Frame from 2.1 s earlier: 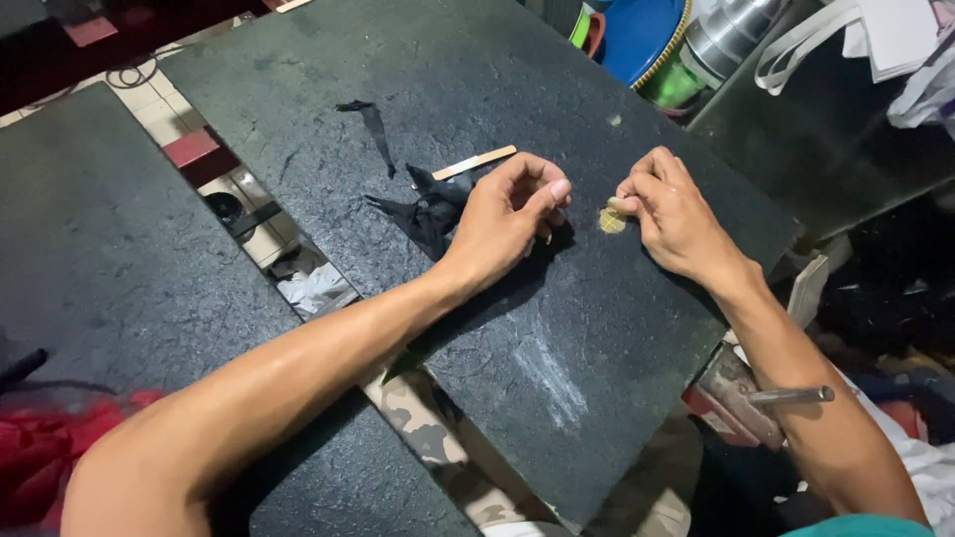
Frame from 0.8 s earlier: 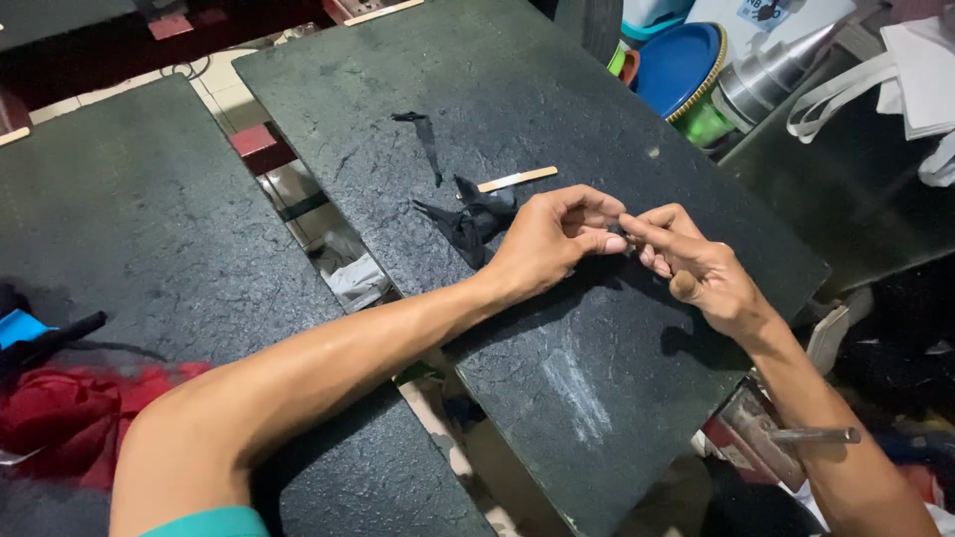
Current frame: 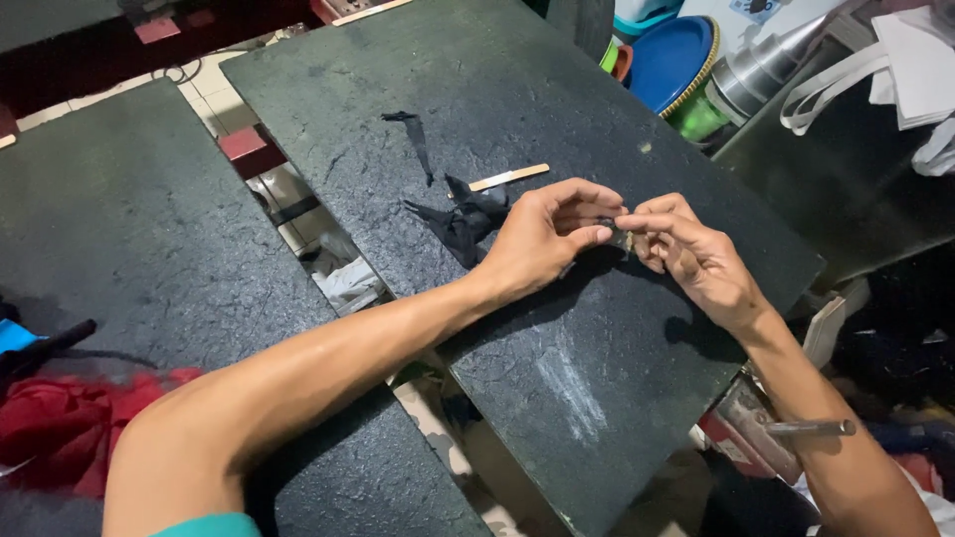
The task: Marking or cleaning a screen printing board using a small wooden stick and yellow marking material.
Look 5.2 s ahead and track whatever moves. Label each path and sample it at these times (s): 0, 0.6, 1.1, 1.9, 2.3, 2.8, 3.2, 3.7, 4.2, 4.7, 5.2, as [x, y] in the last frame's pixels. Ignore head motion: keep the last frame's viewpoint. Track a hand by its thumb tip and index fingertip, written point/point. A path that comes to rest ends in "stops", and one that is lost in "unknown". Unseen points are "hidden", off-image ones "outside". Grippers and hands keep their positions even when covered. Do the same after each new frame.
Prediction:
small black scrap of peeled coating: [610, 227] [590, 221] stops
left hand: [612, 231]/[622, 195] [599, 191]/[597, 222] [592, 199]/[611, 186] stops
right hand: [687, 258]/[626, 218] [664, 220]/[655, 222] [648, 232]/[643, 228] [648, 221]/[662, 231] [653, 232]/[644, 226] [652, 218]/[662, 231] [660, 220]/[661, 232] [651, 231]/[646, 227] [656, 215]/[655, 234] [666, 223]/[658, 210] [653, 224]/[656, 232]

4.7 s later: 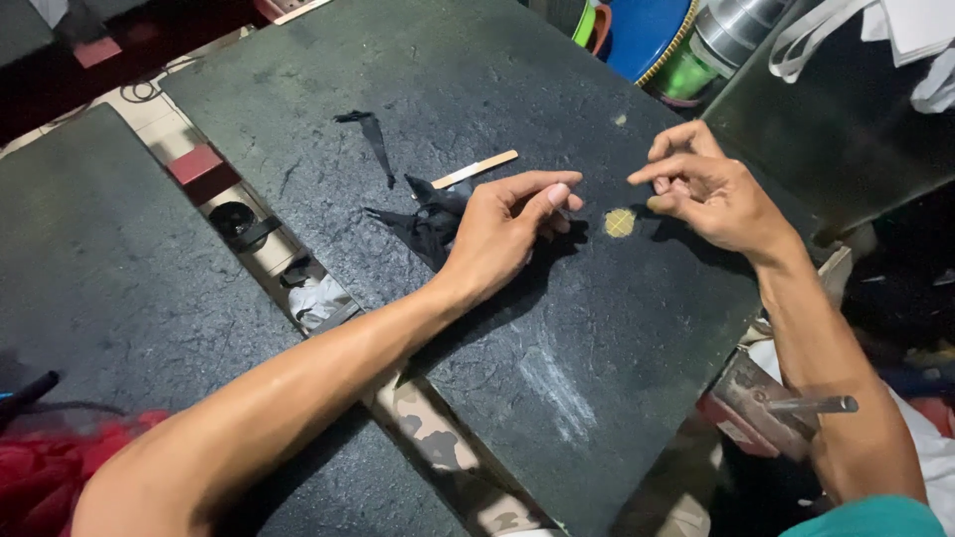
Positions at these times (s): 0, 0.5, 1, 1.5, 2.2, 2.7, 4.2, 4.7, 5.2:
small black scrap of peeled coating: [561, 215] [564, 215] hidden hidden hidden [571, 185] [560, 213] hidden hidden
left hand: [563, 187]/[580, 174] [566, 187]/[583, 173] [561, 185]/[576, 169] [557, 184]/[576, 170] [571, 198]/[585, 175] [552, 179]/[560, 178] [570, 184]/[567, 155] [548, 184]/[579, 173] [549, 171]/[570, 200]
right hand: [647, 200]/[638, 187] [635, 202]/[638, 210] [633, 204]/[649, 213] [631, 204]/[646, 218] [675, 162]/[668, 177] [662, 150]/[577, 180] [605, 188]/[572, 206] [694, 112]/[666, 94] [647, 224]/[624, 205]

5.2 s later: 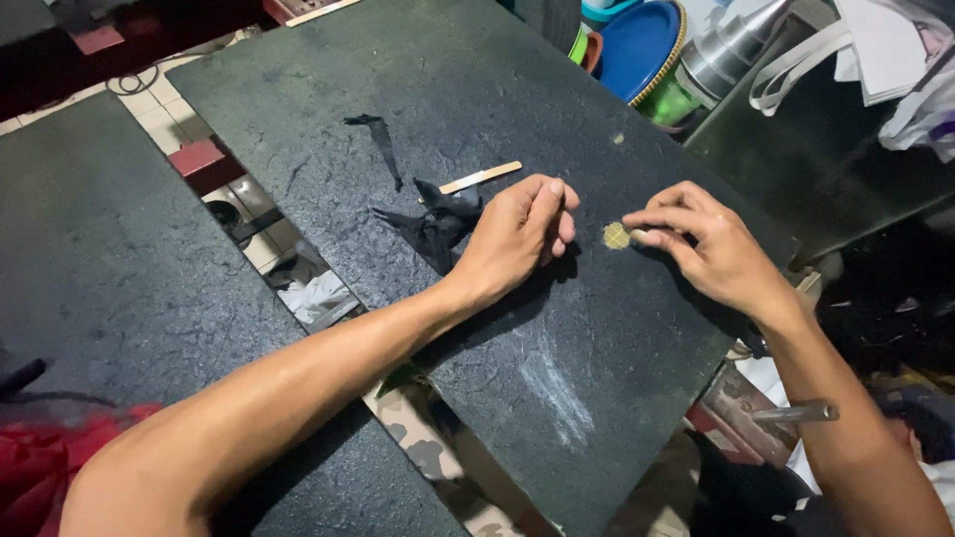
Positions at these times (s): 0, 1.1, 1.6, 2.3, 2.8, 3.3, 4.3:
left hand: [560, 182]/[577, 211] [575, 187]/[571, 224] [590, 209]/[587, 219] [586, 209]/[590, 216] stops
right hand: [645, 238]/[624, 219] [626, 229]/[616, 212] [602, 219]/[602, 213] [610, 204]/[610, 214] [595, 231]/[600, 214] [601, 208]/[609, 216] [621, 180]/[605, 176]

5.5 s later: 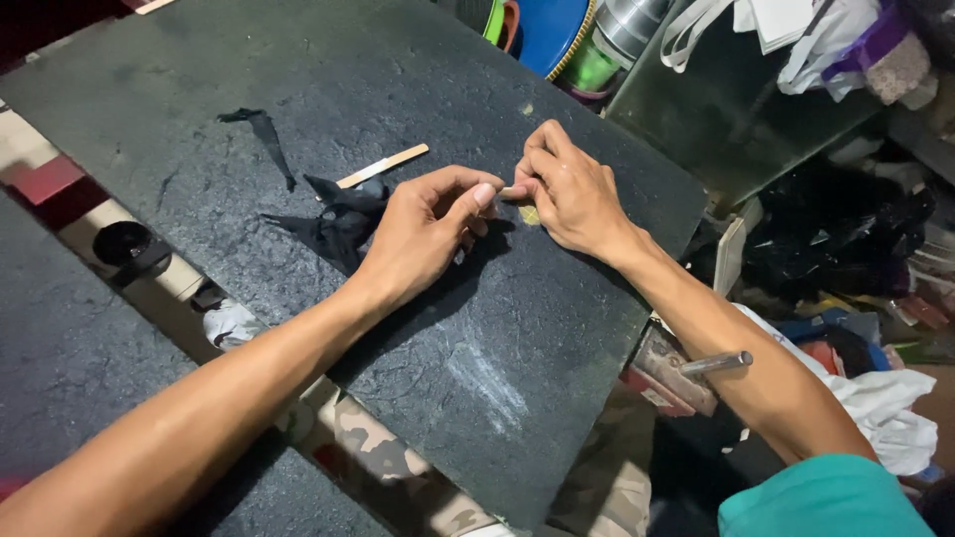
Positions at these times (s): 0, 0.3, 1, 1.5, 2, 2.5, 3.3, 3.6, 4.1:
right hand: [521, 176]/[527, 190] [522, 173]/[531, 190] [525, 171]/[532, 185] [516, 166]/[538, 183] [520, 163]/[541, 183] [515, 190]/[522, 172] [524, 178]/[531, 186] [524, 179]/[533, 187] [558, 137]/[563, 157]

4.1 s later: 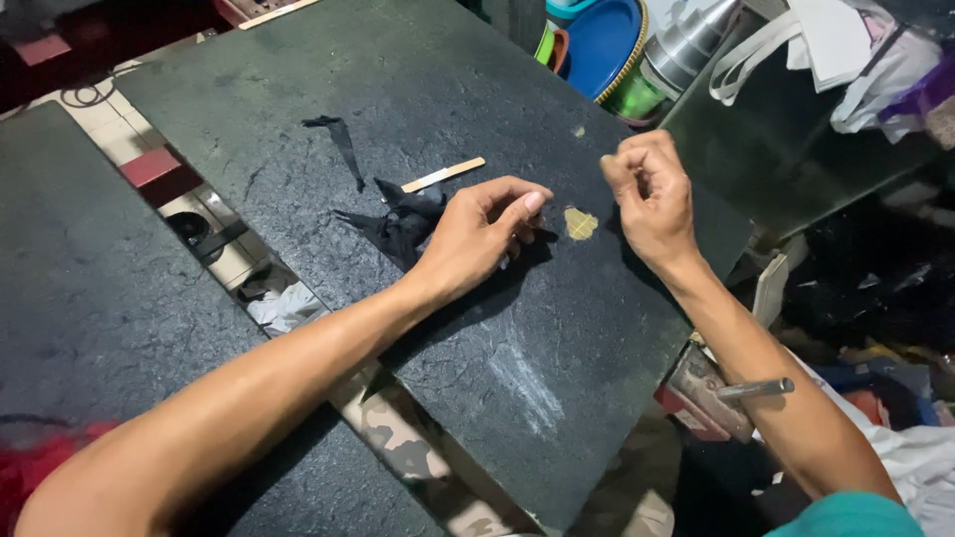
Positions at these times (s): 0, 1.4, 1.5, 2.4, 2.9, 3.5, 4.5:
left hand: [539, 195]/[549, 198] [571, 236]/[573, 220] [566, 231]/[574, 219] [567, 231]/[592, 236] [572, 244]/[577, 235] [507, 183]/[534, 180] [483, 146]/[499, 189]
right hand: [608, 158]/[611, 178] [552, 239]/[619, 194] [551, 245]/[620, 194] [563, 258]/[639, 214] [566, 255]/[635, 238] [621, 153]/[595, 168] [593, 173]/[591, 191]

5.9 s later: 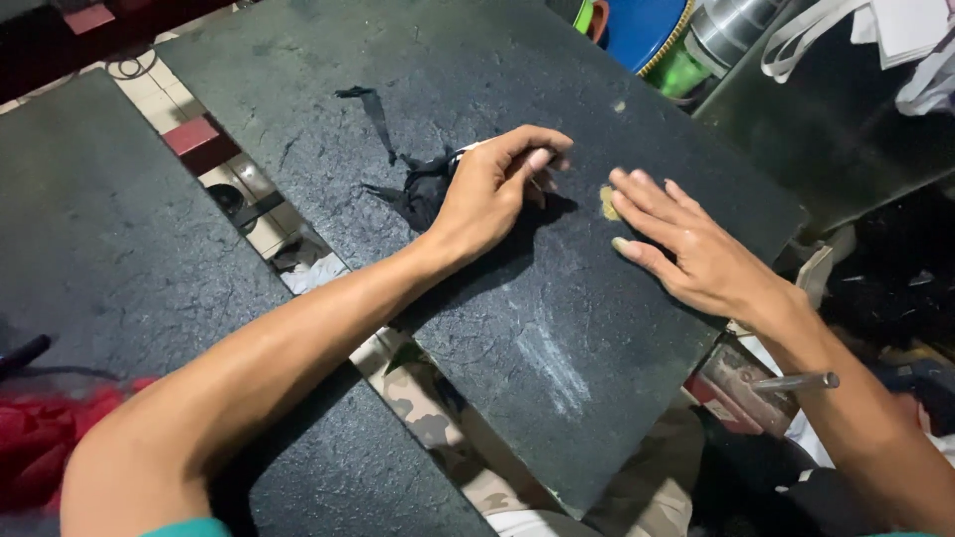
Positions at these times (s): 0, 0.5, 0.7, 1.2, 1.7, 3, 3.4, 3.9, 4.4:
left hand: [544, 154]/[572, 143] [564, 149]/[561, 187] [570, 154]/[565, 188] [570, 162]/[574, 165] [561, 172]/[574, 152] stops
right hand: [618, 248]/[599, 192] [637, 262]/[620, 218] [632, 255]/[627, 210] [662, 219]/[658, 195] [604, 198]/[616, 180] [614, 179]/[623, 188] [619, 174]/[628, 188] [607, 184]/[619, 183] [618, 173]/[627, 188]

